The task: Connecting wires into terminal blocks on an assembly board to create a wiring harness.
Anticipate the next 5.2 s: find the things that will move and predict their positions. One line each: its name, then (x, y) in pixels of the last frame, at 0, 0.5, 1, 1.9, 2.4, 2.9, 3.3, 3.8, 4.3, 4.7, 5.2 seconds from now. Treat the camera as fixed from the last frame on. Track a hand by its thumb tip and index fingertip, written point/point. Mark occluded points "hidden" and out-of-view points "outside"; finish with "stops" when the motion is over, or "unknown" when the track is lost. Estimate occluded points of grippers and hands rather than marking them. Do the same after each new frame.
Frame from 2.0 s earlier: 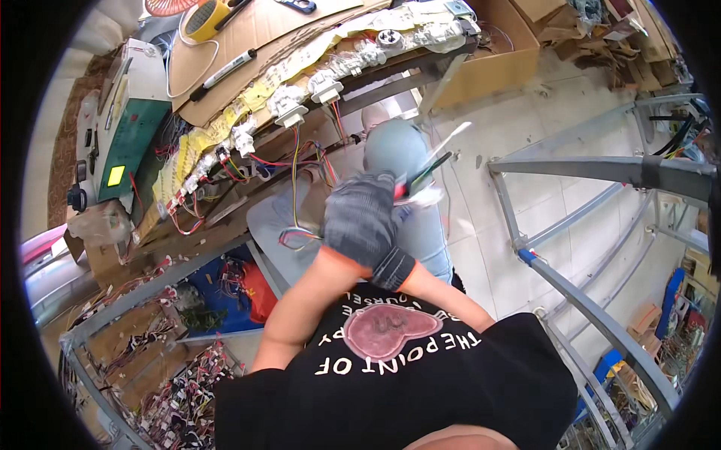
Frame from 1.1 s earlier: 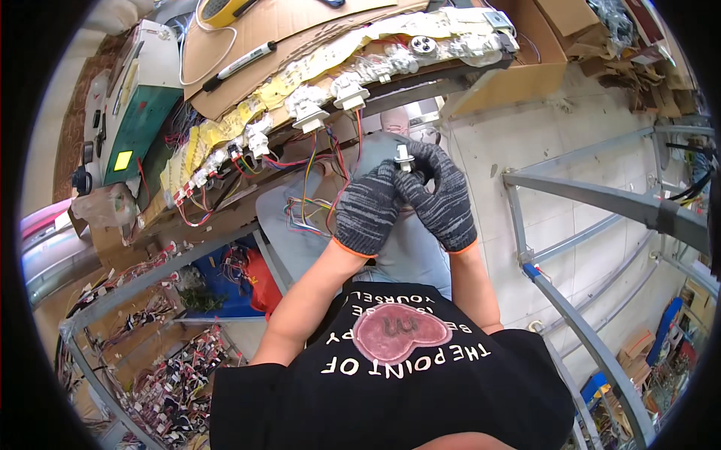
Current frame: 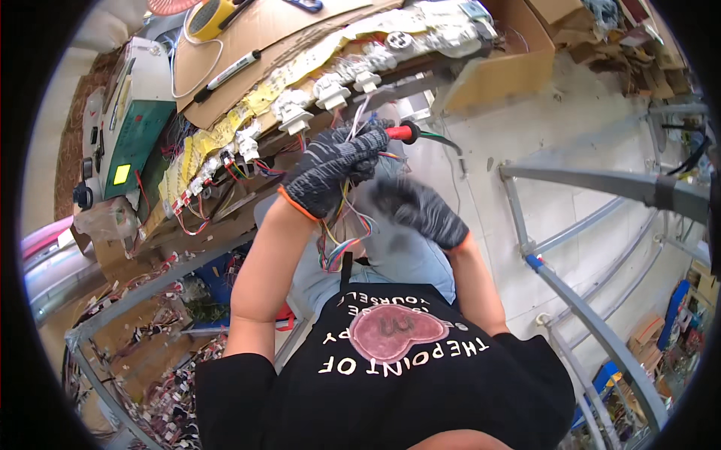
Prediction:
multicolored wiring harness: (347, 208) (388, 197) (379, 221) (376, 203) (386, 185) (385, 192) (387, 192) (385, 183) (388, 181) (391, 179) (391, 174)
left hand: (375, 138)/(382, 137) (509, 187)/(490, 172) (483, 181)/(485, 179) (449, 193)/(460, 189) (417, 160)/(425, 152) (421, 170)/(428, 156) (423, 164)/(422, 151) (430, 164)/(431, 154) (439, 142)/(448, 139) (442, 139)/(448, 132) (438, 142)/(424, 125)
right hand: (393, 208)/(380, 189) (359, 213)/(352, 183) (390, 238)/(388, 217) (520, 81)/(508, 78) (489, 58)/(494, 59) (490, 49)/(498, 49) (467, 73)/(451, 70) (464, 58)/(451, 66) (450, 70)/(439, 70) (447, 66)/(444, 72) (450, 62)/(448, 72)

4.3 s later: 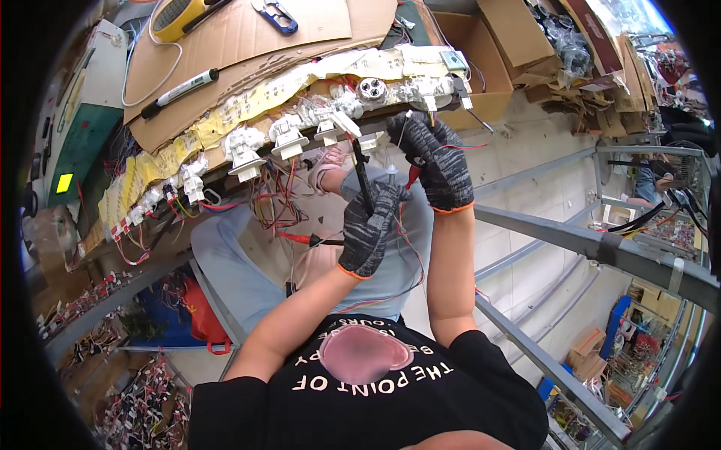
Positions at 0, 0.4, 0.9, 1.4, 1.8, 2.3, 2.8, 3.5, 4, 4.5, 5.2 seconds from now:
multicolored wiring harness: (336, 231) (338, 228) (339, 223) (333, 224) (328, 236) (306, 235) (297, 231) (284, 222) (271, 232) (298, 207) (265, 223)
left hand: (391, 192)/(400, 189) (393, 188)/(399, 179) (389, 192)/(377, 171) (388, 199)/(384, 175) (379, 203)/(394, 209) (383, 195)/(375, 173) (382, 209)/(376, 184) (369, 185)/(392, 176) (378, 191)/(398, 194) (221, 261)/(227, 250) (199, 206)/(195, 203)
right hand: (416, 123)/(403, 118) (413, 117)/(407, 121) (417, 113)/(412, 121) (413, 108)/(409, 113) (438, 112)/(431, 115) (390, 133)/(377, 137) (398, 133)/(383, 131) (395, 108)/(400, 79) (408, 131)/(391, 74) (442, 94)/(428, 52) (442, 81)/(427, 48)

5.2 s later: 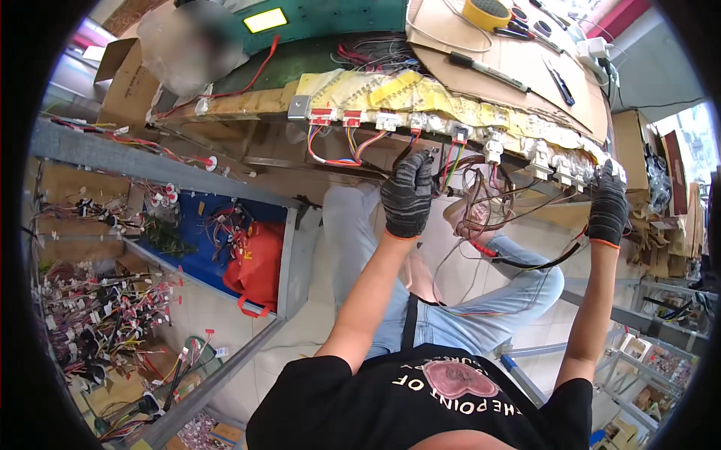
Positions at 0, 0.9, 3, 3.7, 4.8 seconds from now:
multicolored wiring harness: (484, 214) (482, 203) (512, 195) (493, 197) (481, 222)
left hand: (427, 163)/(426, 157) (426, 151)/(427, 150) (462, 95)/(467, 83) (396, 170)/(408, 160) (435, 247)/(441, 225)
right hand: (610, 184)/(610, 158) (606, 186)/(610, 160) (463, 106)/(465, 94) (429, 186)/(436, 167) (673, 191)/(661, 175)

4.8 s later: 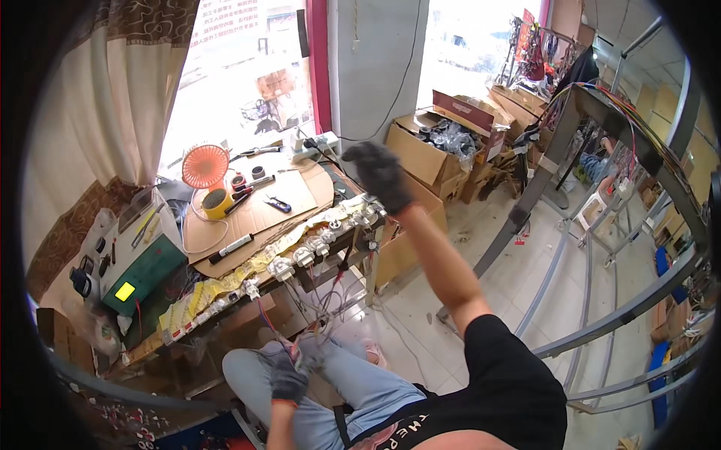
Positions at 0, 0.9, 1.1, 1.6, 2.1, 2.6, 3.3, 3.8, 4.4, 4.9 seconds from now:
multicolored wiring harness: (310, 326) (412, 410) (413, 403) (362, 392) (546, 305) (619, 124) hidden hidden hidden hidden
left hand: (303, 364)/(295, 348) (377, 431)/(374, 415) (374, 425)/(371, 417) (318, 408)/(310, 414) (527, 266)/(528, 264) (552, 73)/(553, 67) unknown
right hand: (362, 169)/(353, 171) (438, 389)/(429, 389) (439, 291)/(435, 292) (377, 223)/(383, 217) (588, 414)/(594, 393) unknown

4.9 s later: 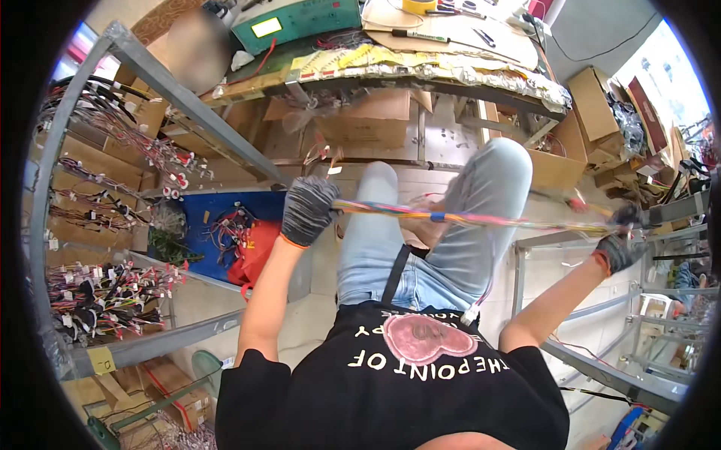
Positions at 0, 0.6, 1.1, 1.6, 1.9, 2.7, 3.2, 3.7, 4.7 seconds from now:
multicolored wiring harness: (439, 216) (406, 276) (330, 236) (310, 193) (312, 195) (329, 198) (335, 161) (333, 162) (336, 151)
left hand: (340, 209)/(336, 193) (312, 249)/(317, 251) (302, 220)/(299, 200) (314, 201)/(307, 181) (314, 197)/(308, 179) (323, 194)/(324, 187) (341, 177)/(338, 165) (337, 169)/(337, 164) (343, 158)/(338, 146)
right hand: (649, 237)/(642, 214) (506, 294)/(531, 291) (342, 140)/(337, 133) (322, 94)/(309, 96) (320, 108)/(310, 100) (354, 141)/(358, 139) (350, 104)/(346, 96) (339, 100)/(336, 99) (332, 87)/(339, 81)

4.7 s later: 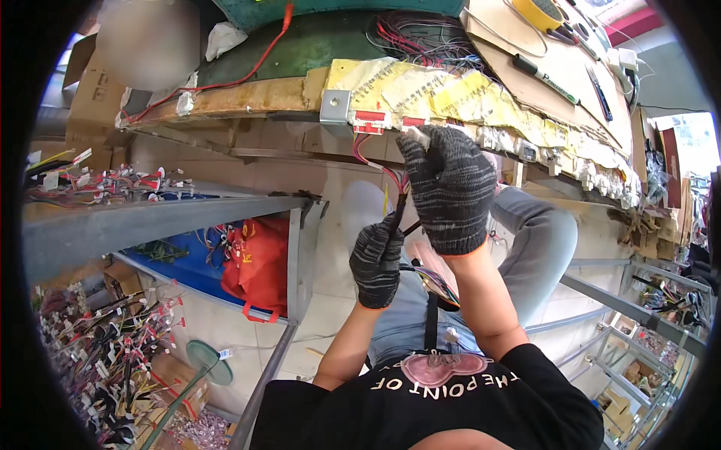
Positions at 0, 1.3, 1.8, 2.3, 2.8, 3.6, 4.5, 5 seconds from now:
multicolored wiring harness: (403, 253) (436, 256) (437, 218) (463, 233) (468, 238) (460, 234) (507, 221) (483, 200)
left hand: (397, 233)/(392, 217) (423, 228)/(419, 218) (400, 240)/(404, 232) (376, 241)/(392, 248) (469, 294)/(469, 282) (463, 324)/(460, 307) (492, 238)/(492, 228) (495, 305)/(511, 306)
right hand: (413, 148)/(424, 138) (473, 178)/(452, 170) (472, 160)/(469, 161) (497, 174)/(502, 165) (506, 196)/(493, 178) (509, 172)/(491, 167) (531, 195)/(529, 184) (519, 178)/(498, 171)

